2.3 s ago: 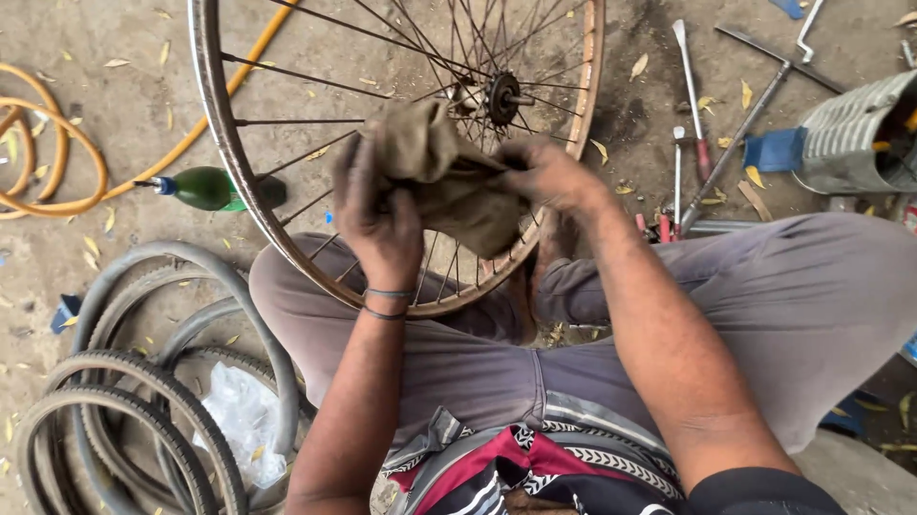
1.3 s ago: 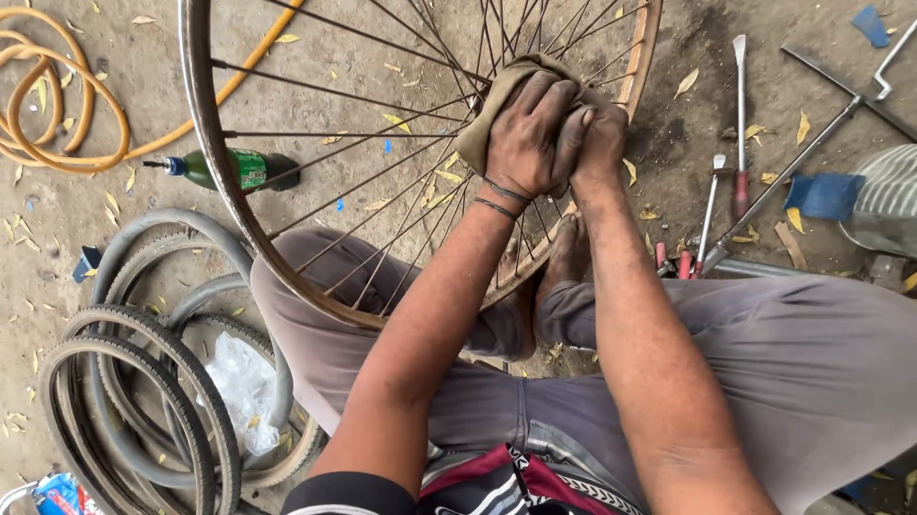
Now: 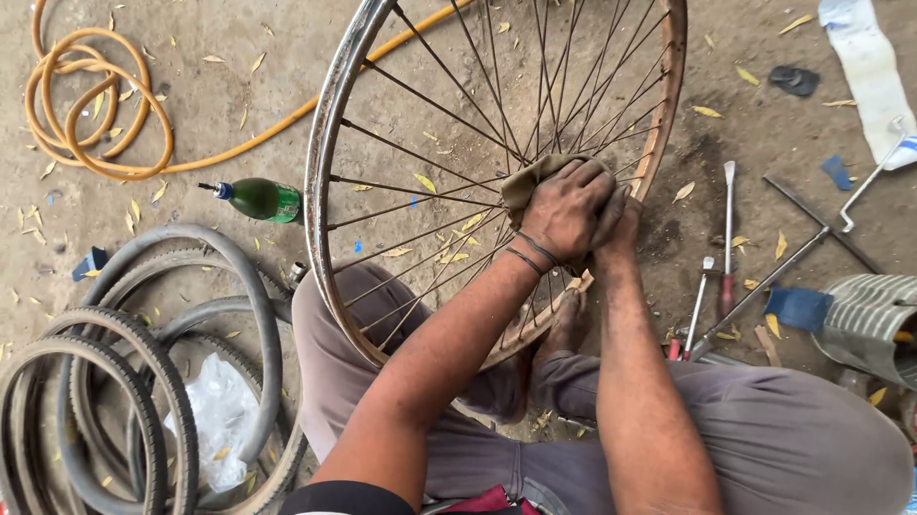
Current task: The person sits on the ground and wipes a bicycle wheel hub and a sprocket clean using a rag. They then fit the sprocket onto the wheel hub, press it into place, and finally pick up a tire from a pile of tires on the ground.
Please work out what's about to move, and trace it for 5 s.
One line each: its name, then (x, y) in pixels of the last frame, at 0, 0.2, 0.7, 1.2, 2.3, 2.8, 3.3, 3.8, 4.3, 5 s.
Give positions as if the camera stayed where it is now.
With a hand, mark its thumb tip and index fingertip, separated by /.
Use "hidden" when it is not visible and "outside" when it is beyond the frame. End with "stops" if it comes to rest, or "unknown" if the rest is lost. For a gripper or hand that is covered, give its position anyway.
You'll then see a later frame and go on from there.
olive cloth rag: (542, 186) (544, 177) (560, 183) (545, 291) (577, 289) (641, 264) (637, 222) hidden hidden hidden
spoked bicycle wheel: (499, 157) (495, 158) (494, 202) (474, 229) (474, 229) (529, 216) (522, 268) (578, 264) (581, 256) (558, 323)
dark metal sprocket: (559, 214) (559, 214) (559, 214) (559, 214) (559, 214) (593, 217) hidden hidden hidden hidden
left hand: (618, 200)/(606, 187) (622, 188)/(612, 174) (589, 239)/(599, 179) (564, 309)/(574, 274) (571, 285)/(585, 256) (362, 233)/(328, 212) (533, 235)/(456, 124) (702, 239)/(633, 82) (793, 284)/(759, 164) (714, 385)/(684, 263)
right hand: (615, 171)/(586, 178) (613, 168)/(582, 177) (602, 189)/(592, 182) (581, 254)/(577, 243) (563, 318)/(574, 234) (636, 270)/(674, 231) (626, 249)/(688, 189) (620, 247)/(665, 184) (637, 244)/(678, 181) (665, 258)/(705, 198)

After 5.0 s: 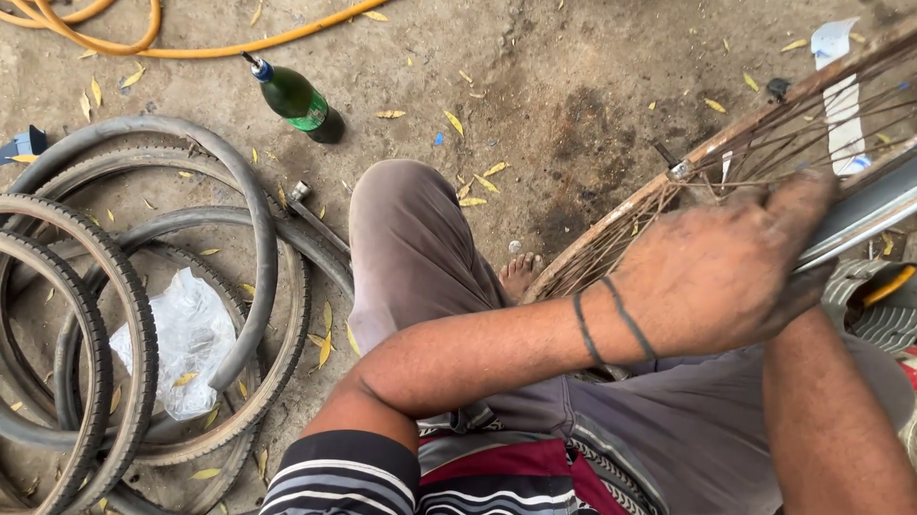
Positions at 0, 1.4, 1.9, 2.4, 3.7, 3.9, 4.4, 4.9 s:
spoked bicycle wheel: (745, 193) (707, 146) (808, 151) (689, 166) (556, 83) (579, 115) (583, 105) (583, 105)
dark metal sprocket: hidden hidden hidden (682, 216) (587, 73) (581, 81) (587, 91) (587, 91)
left hand: (819, 283)/(808, 178) (693, 199)/(696, 75) (829, 203)/(853, 88) (700, 115)/(673, 46) (443, 63)/(429, 91) (459, 122)/(454, 136) (502, 76)/(505, 65) (247, 233)/(239, 239)
right hand: (702, 215)/(746, 166) (687, 221)/(701, 201) (727, 214)/(725, 210) (838, 199)/(831, 203) (806, 193)/(808, 198) (803, 172)/(796, 176) (781, 168)/(767, 168) (746, 157)/(747, 161)

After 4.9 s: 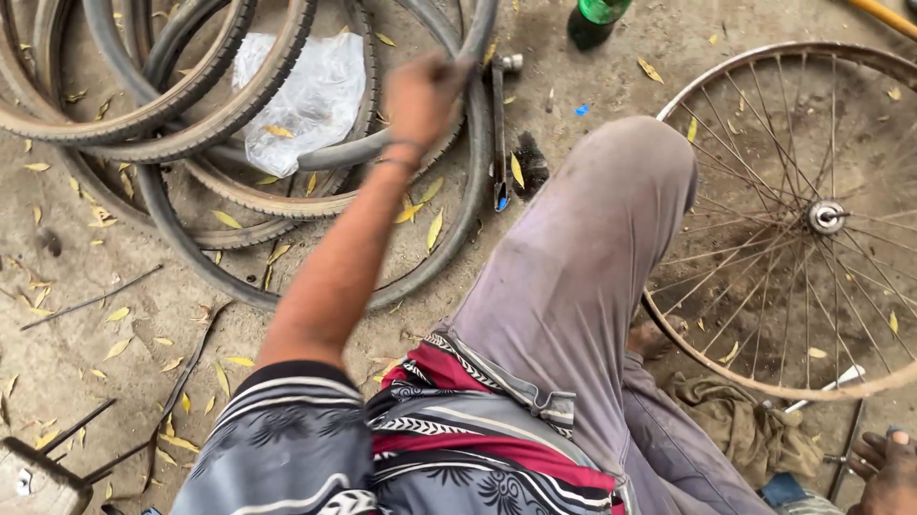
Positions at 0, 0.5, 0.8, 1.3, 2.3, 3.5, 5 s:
left hand: (464, 66)/(451, 65) (268, 128)/(216, 87) (297, 144)/(239, 105) (391, 212)/(374, 178) (381, 203)/(377, 171) (382, 205)/(377, 175) (194, 243)/(173, 262)
right hand: (911, 408)/(897, 407) (904, 405)/(899, 418) (907, 422)/(909, 434) (864, 392)/(872, 409) (797, 369)/(806, 380) (795, 370)/(809, 382) (807, 384)/(812, 388)

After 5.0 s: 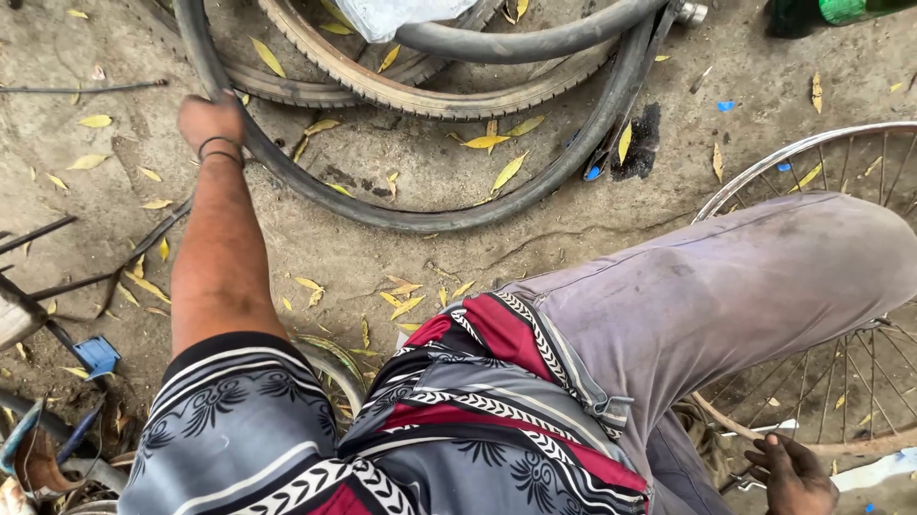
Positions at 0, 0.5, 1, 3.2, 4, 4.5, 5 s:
worn bicycle tire: hidden hidden outside (273, 87) (195, 140) outside outside
gray rubber inner tube: (516, 29) (516, 29) (516, 29) outside outside outside outside
right hand: (773, 434)/(772, 435) (786, 441)/(785, 442) (778, 444)/(776, 444) (739, 423)/(739, 430) unknown

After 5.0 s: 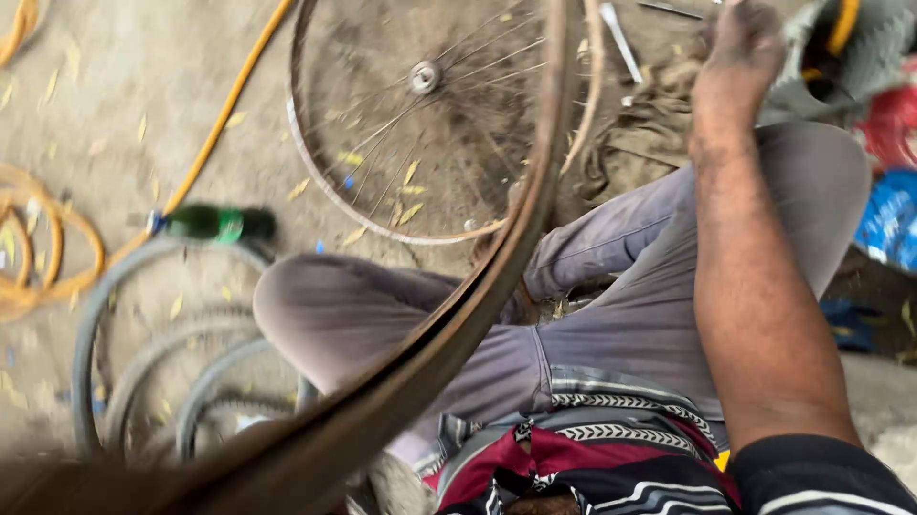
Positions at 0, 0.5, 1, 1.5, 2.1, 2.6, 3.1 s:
worn bicycle tire: (430, 329) (559, 42) (657, 35) (828, 62) (806, 150) (670, 67) (712, 22)
left hand: (201, 397)/(141, 370) (542, 78)/outside (662, 150)/(662, 36) (769, 232)/(764, 168) (749, 297)/(745, 235) outside/(663, 27) outside
right hand: (733, 3)/(710, 34) (856, 3)/(800, 30) (844, 49)/(832, 84) (914, 176)/(871, 111) (851, 244)/(852, 172) (643, 126)/(612, 104) (614, 195)/(625, 165)

